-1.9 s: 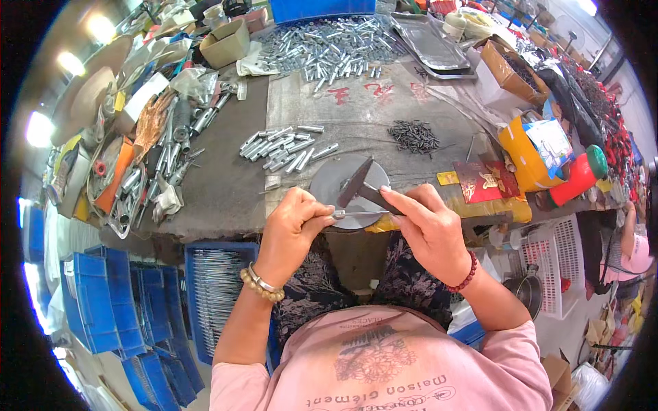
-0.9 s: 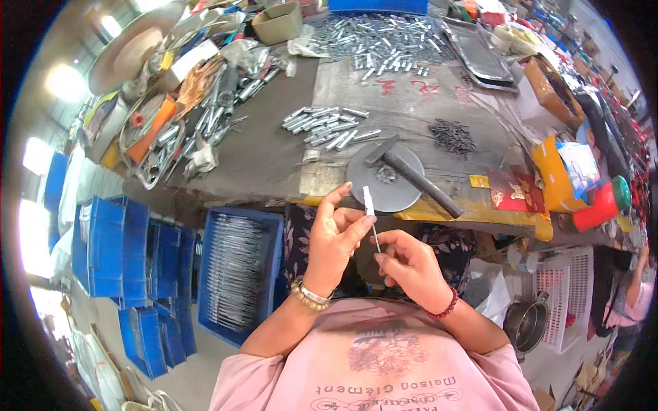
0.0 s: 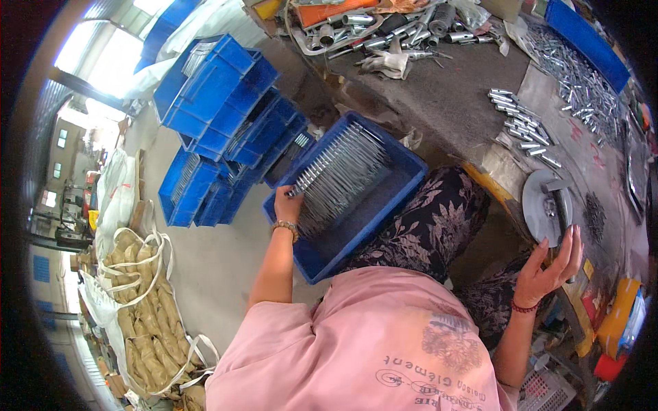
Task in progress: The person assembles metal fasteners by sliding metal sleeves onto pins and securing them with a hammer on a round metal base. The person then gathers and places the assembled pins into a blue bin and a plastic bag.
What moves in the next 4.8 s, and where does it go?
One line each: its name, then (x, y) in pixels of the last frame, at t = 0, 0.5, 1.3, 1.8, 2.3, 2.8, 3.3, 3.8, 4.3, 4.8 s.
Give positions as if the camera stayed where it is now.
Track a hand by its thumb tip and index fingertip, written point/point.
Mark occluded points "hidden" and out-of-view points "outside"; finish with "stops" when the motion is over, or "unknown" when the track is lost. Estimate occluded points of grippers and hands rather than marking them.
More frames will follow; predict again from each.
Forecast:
silver metal sleeve: hidden hidden hidden hidden hidden hidden (473, 120) (514, 171) (521, 206) (519, 209)
long silver pin: (607, 265) (607, 265) (607, 265) (607, 265) (607, 265) (607, 265) (606, 260) (604, 255) (535, 223) (534, 225)
left hand: (303, 194)/(290, 188) (327, 134)/(324, 129) (521, 138)/(533, 133) (489, 120)/(482, 93) (490, 127)/(485, 96) (481, 116)/(480, 92) (475, 129)/(483, 97) (502, 176)/(519, 159) (514, 207)/(522, 201) (511, 208)/(520, 201)
right hand: (551, 240)/(572, 229) (528, 239)/(545, 220) (510, 220)/(536, 201) (505, 219)/(537, 204) (505, 215)/(533, 202) (505, 213)/(529, 201) (587, 258)/(598, 252) (601, 264)/(609, 255) (541, 243)/(542, 236) (539, 242)/(540, 236)

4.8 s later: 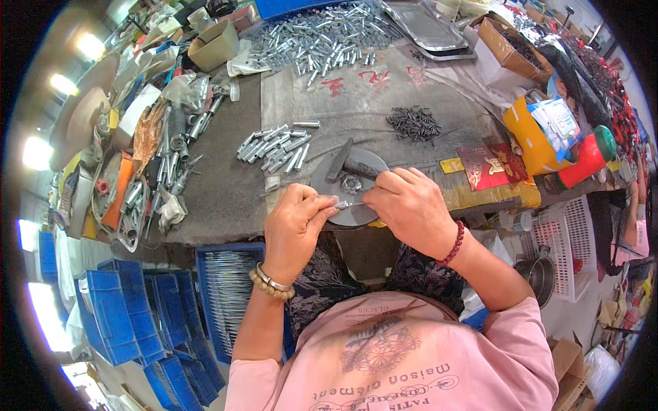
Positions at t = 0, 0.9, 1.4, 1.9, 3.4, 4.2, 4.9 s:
dark-handled hammer: (365, 170) (365, 170) (365, 170) (365, 170) (376, 187) (379, 181) (379, 181)
silver metal sleeve: (337, 206) (341, 208) (343, 206) (343, 203) (342, 204) (343, 206) (232, 324)
long silver pin: (357, 204) (370, 201) (363, 203) (351, 204) (366, 201) (362, 238) (245, 326)
small black rivet: hidden (431, 142) (359, 192) (346, 200) hidden hidden hidden
left hand: (331, 211)/(331, 199) (335, 214)/(334, 202) (338, 211)/(337, 201) (337, 211)/(337, 200) (335, 210)/(335, 197) (339, 228)/(320, 199) (243, 320)/(231, 320)
right hand: (379, 208)/(374, 203) (439, 147)/(438, 139) (372, 190)/(374, 185) (358, 202)/(355, 196) (410, 212)/(390, 184) (368, 262)/(365, 244) (365, 251)/(352, 233)

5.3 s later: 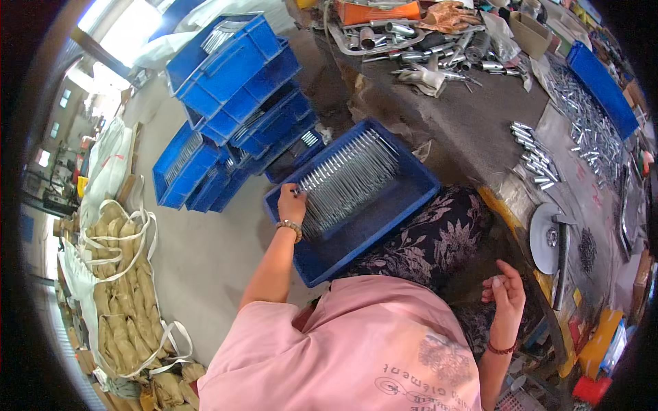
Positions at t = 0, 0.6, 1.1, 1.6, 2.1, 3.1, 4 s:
left hand: (307, 194)/(296, 187) (402, 120)/(400, 99) (499, 122)/(499, 92) (497, 109)/(492, 80) (491, 101)/(485, 72) (474, 83)/(469, 60) (464, 71)/(458, 54)
right hand: (497, 280)/(500, 263) (474, 287)/(479, 272) (515, 348)/(515, 336) (430, 351)/(431, 348) (450, 347)/(454, 348) (454, 317)/(466, 324) (447, 343)/(443, 348)

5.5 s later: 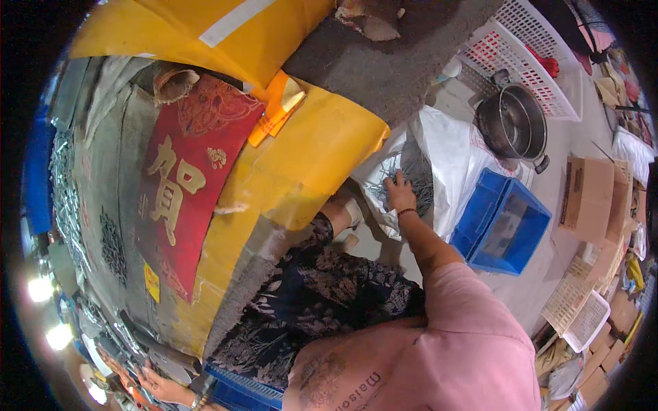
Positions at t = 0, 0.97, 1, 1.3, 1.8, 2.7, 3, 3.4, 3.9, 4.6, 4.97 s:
large bunch of silver pins: hidden hidden hidden (394, 178) (396, 166) (437, 182) (459, 186) (509, 216) (207, 383) (164, 95) (106, 159)
left hand: (143, 372)/(134, 366) (143, 364)/(135, 357) (143, 364)/(135, 357) (144, 364)/(136, 357) (144, 363)/(137, 356) (144, 353)/(135, 345) (145, 351)/(135, 342) (146, 348)/(137, 340) (156, 354)/(144, 347) (159, 359)/(149, 352) (154, 356)/(143, 348)
right hand: (387, 200)/(385, 182) (377, 211)/(372, 195) (376, 210)/(372, 195) (384, 194)/(391, 175) (387, 179)/(393, 160) (428, 199)/(423, 181) (447, 209)/(440, 189) (488, 258)/(481, 224) outside/(131, 308) (132, 122)/(155, 69) (67, 210)/(46, 169)

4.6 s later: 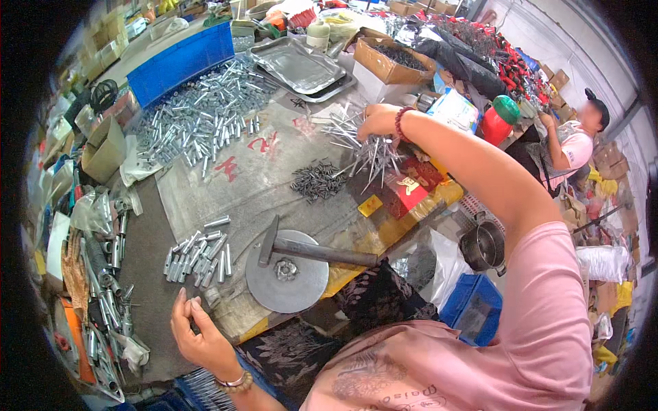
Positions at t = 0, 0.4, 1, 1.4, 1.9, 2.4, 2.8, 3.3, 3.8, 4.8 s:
white woven sack: (430, 265) (430, 265) (418, 265) (419, 264) (419, 273) (427, 269) stops
left hand: (191, 305)/(182, 290) (183, 299)/(173, 284) (158, 300)/(138, 286) (153, 299)/(136, 285) (147, 300)/(133, 286) (142, 309)/(128, 295) (137, 308)/(122, 295) (137, 310)/(122, 295) (131, 312)/(118, 299) (141, 306)/(127, 291)
right hand: (358, 140)/(366, 128) (377, 137)/(379, 113) (402, 304)/(399, 298) (384, 304)/(380, 299) (379, 305)/(377, 303) (390, 271)/(391, 259) (390, 294)/(389, 276) (395, 290)/(395, 284) (393, 293)/(392, 288) (387, 272)/(386, 274)

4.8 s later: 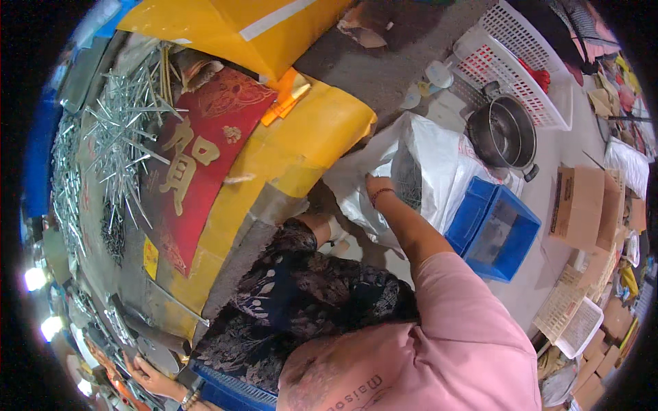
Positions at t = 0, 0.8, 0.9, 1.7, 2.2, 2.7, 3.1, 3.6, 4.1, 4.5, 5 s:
small bunch of silver pins: hidden (388, 182) (393, 180) (437, 257) (121, 80) (120, 120) stops
long silver pin: (179, 302) (179, 302) (179, 302) (179, 302) (179, 302) (179, 302) (166, 294) hidden hidden hidden (205, 320)
left hand: (134, 359)/(123, 354) (136, 350)/(126, 344) (137, 349)/(126, 342) (144, 344)/(133, 338) (149, 347)/(135, 343) (150, 351)/(137, 346) (151, 351)/(139, 347) (150, 350)/(140, 344) (142, 356)/(138, 348) stops
right hand: (369, 182)/(370, 182) (385, 181)/(388, 169) (390, 179)/(391, 167) (445, 243)/(418, 196) (124, 92)/(138, 59) (155, 200)/(118, 187) (187, 277)/(166, 267) (148, 174)/(141, 171) (191, 244)/(142, 239) (194, 269)/(141, 260) (194, 281)/(136, 264)

